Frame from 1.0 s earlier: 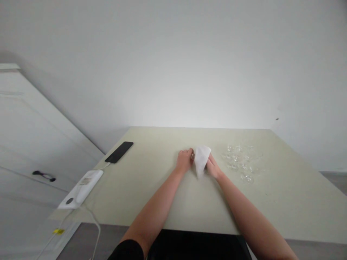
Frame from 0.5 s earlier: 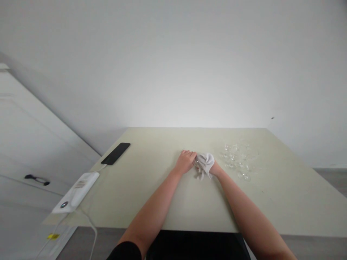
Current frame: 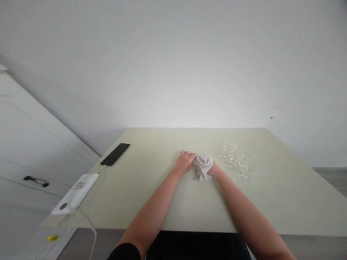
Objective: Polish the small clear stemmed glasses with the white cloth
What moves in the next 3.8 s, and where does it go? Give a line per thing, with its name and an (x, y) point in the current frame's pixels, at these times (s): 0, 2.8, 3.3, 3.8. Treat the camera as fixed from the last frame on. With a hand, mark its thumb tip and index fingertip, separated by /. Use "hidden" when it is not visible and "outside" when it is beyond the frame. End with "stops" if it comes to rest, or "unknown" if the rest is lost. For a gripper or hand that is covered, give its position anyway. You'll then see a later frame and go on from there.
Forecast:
small clear stemmed glass: (196, 161) (191, 152) stops
left hand: (193, 160)/(195, 159) (193, 151)/(191, 147) (191, 151)/(192, 148) (189, 150)/(194, 147)

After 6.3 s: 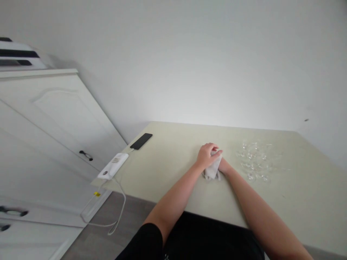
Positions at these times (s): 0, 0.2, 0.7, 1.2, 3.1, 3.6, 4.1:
left hand: (223, 153)/(220, 151) (211, 148)/(211, 150) (214, 149)/(213, 153) (204, 145)/(204, 143) (149, 140)/(139, 134) stops

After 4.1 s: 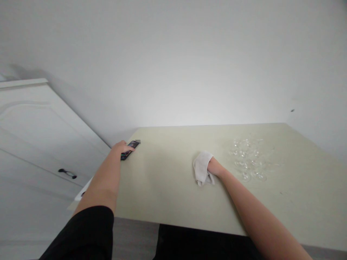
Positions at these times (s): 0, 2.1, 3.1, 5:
white cloth: (202, 168) (206, 177) (202, 168) hidden
bunch of clear stemmed glasses: hidden (242, 144) (177, 136) (179, 137)
left hand: (135, 150)/(128, 144) (241, 140)/(243, 139) (175, 133)/(176, 131) (252, 157)/(265, 152)

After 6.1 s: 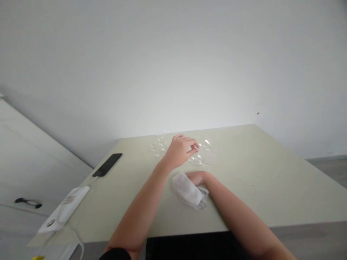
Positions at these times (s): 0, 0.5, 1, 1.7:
bunch of clear stemmed glasses: (201, 154) (154, 168) (152, 166) (155, 162)
left hand: (198, 150)/(198, 150) (150, 162)/(150, 161) (154, 157)/(151, 158) (155, 157)/(154, 153)

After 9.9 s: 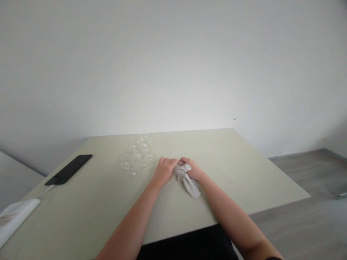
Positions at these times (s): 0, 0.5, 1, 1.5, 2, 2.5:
white cloth: (185, 178) (188, 178) (185, 169) (188, 179) stops
small clear stemmed glass: (178, 170) (179, 168) (176, 162) (179, 169) stops
right hand: (179, 169)/(179, 168) (183, 165)/(182, 161) (180, 162)/(182, 160) (178, 171)/(181, 172) stops

